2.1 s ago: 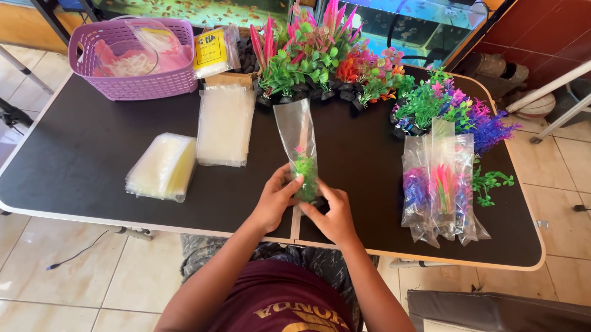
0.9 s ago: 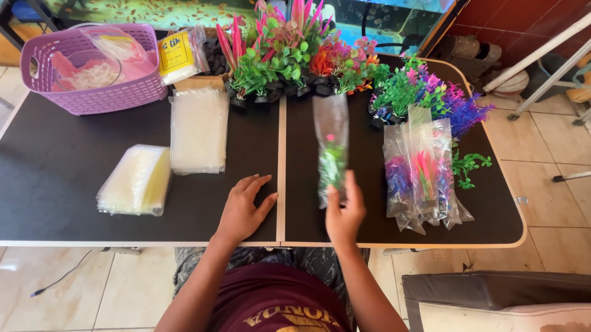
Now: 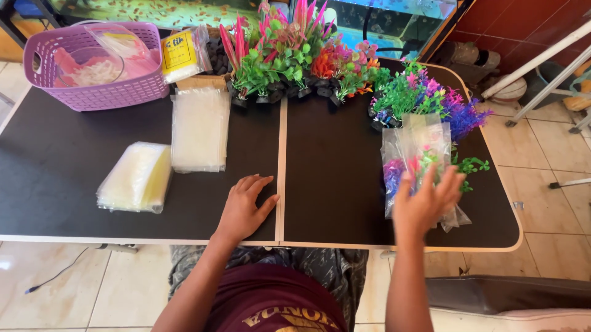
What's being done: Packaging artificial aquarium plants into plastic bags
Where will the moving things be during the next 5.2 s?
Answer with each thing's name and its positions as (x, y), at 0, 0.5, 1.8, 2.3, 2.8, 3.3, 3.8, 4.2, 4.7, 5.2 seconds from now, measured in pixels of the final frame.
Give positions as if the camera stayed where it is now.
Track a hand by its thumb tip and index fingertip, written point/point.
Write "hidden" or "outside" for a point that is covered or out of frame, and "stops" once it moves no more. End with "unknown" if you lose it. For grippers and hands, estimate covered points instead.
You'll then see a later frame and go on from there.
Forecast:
empty clear plastic bag: hidden hidden (152, 154) (242, 167) (294, 183) (285, 186) (288, 184) (291, 173) (289, 171) (288, 167)
left hand: (276, 198)/(271, 180) (277, 198)/(273, 179) (151, 149)/(152, 146) (223, 169)/(229, 170) (271, 175)/(273, 171) (251, 166)/(253, 164) (255, 175)/(256, 180) (264, 181)/(265, 161) (301, 225)/(295, 208) (290, 209)/(290, 207)
right hand: (406, 176)/(431, 163) (324, 186)/(325, 180) (317, 190)/(318, 184) (315, 191)/(317, 184) (299, 202)/(301, 199) (315, 194)/(309, 189) (321, 190)/(316, 189) (316, 193)/(313, 187) (306, 200)/(304, 187) (296, 208)/(299, 191)

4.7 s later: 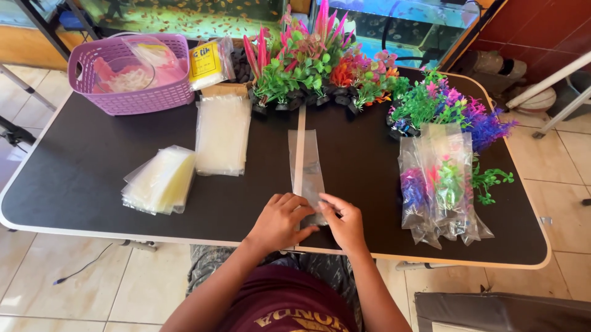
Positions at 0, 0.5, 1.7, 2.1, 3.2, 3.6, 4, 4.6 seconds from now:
empty clear plastic bag: (306, 175) (305, 171) (294, 168) (303, 168) (329, 178) (284, 166) (287, 167) (292, 169)
left hand: (316, 229)/(311, 212) (306, 213)/(306, 211) (304, 208)/(303, 208) (298, 201)/(298, 201) (292, 198)/(293, 199) (299, 204)/(298, 211) (302, 205)/(300, 210) (297, 205)/(289, 213)
right hand: (322, 205)/(321, 192) (312, 212)/(315, 196) (310, 213)/(309, 212) (304, 212)/(306, 211) (296, 221)/(298, 227) (300, 215)/(303, 209) (301, 219)/(302, 219) (295, 216)/(299, 206)

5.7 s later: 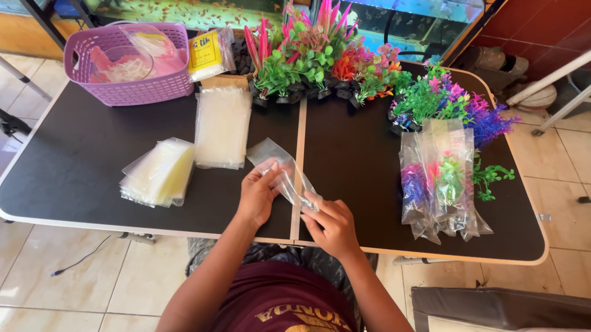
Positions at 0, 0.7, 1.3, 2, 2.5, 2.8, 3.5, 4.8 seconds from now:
empty clear plastic bag: (283, 173) (285, 180) (291, 178) (286, 179) (284, 182) (283, 180) (278, 180) (301, 161)
left hand: (279, 164)/(278, 163) (278, 167)/(271, 162) (271, 168)/(260, 157) (252, 155)/(246, 159) (238, 154)/(243, 148) (232, 153)/(234, 151) (222, 151)/(228, 151) (316, 211)/(312, 183)
right hand: (305, 211)/(304, 209) (322, 205)/(315, 192) (335, 200)/(329, 187) (326, 198)/(321, 187) (320, 202)/(314, 191) (325, 198)/(320, 184) (310, 209)/(321, 186) (320, 200)/(317, 204)

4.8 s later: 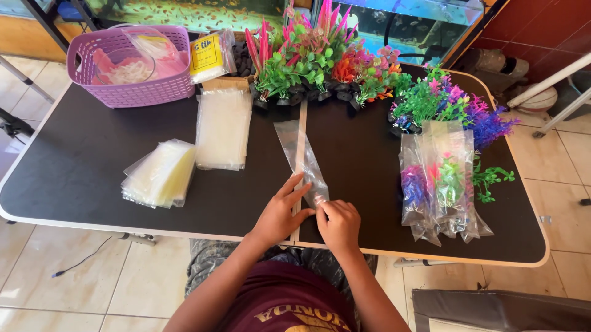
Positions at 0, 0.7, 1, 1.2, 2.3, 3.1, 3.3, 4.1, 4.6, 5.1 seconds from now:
empty clear plastic bag: (301, 164) (300, 163) (290, 164) (291, 163) (299, 161) (309, 161) (312, 160) (315, 161) (307, 164) (307, 164)
green leafy artificial plant: (489, 178) (489, 178) (489, 178) (489, 178) (489, 178) (490, 178) (488, 177) (443, 165) (313, 198) (312, 204)
left hand: (316, 214)/(313, 186) (306, 212)/(308, 186) (300, 208)/(301, 195) (305, 204)/(300, 196) (293, 206)/(303, 190) (297, 205)/(304, 191) (297, 205)/(303, 191) (306, 211)/(307, 195) (313, 220)/(307, 196) (310, 215)/(305, 202)
right hand: (321, 203)/(318, 207) (316, 207)/(308, 199) (310, 209)/(305, 200) (308, 209)/(305, 203) (307, 210)/(304, 210) (479, 182)/(496, 185) (477, 180)/(485, 180) (447, 178)/(451, 183) (327, 204)/(327, 201) (336, 201)/(333, 190)

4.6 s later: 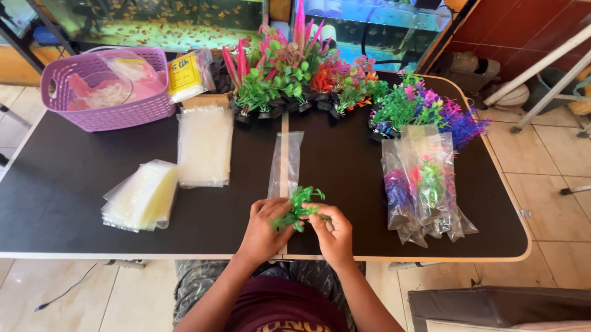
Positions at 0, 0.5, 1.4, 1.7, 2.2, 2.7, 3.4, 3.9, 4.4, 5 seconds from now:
green leafy artificial plant: (297, 208) (296, 214) (291, 229) (293, 227) (293, 228) (296, 228) (298, 228) (295, 236) (293, 223) (291, 224)
left hand: (300, 230)/(292, 206) (296, 225)/(291, 212) (296, 227)/(301, 217) (295, 226)/(299, 219) (296, 228)/(298, 222) (297, 230)/(298, 224) (299, 228)/(304, 221) (293, 232)/(298, 232) (303, 227)/(298, 223) (299, 220)/(298, 219)
right hand: (312, 213)/(312, 209) (322, 209)/(318, 198) (302, 221)/(302, 214) (305, 217)/(305, 216) (308, 215)/(306, 214) (311, 213)/(307, 209) (307, 212)/(309, 209) (306, 218)/(305, 214) (303, 215)/(307, 214) (301, 219)/(302, 210)

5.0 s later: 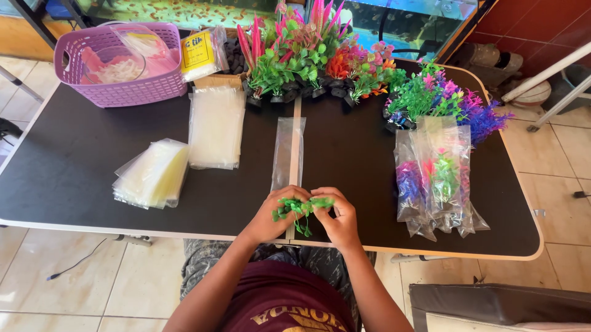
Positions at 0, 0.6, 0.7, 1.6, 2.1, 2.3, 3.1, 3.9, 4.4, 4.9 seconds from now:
green leafy artificial plant: (302, 209) (302, 206) (301, 205) (307, 192) (308, 195) (308, 196) (305, 196) (306, 198) (313, 194) (314, 194)
left hand: (309, 206)/(308, 206) (305, 202)/(306, 203) (304, 202)/(307, 202) (306, 207)/(302, 199) (304, 204)/(302, 198) (305, 206)/(307, 199) (300, 204)/(301, 201) (302, 210)/(298, 204) (308, 218)/(305, 190) (304, 213)/(301, 193)
right hand: (311, 206)/(312, 197) (317, 200)/(316, 198) (316, 200)/(316, 197) (322, 200)/(325, 186) (309, 209)/(315, 199) (310, 204)/(312, 196) (316, 199)/(313, 197) (305, 210)/(307, 199) (318, 198)/(317, 195) (323, 194)/(322, 191)

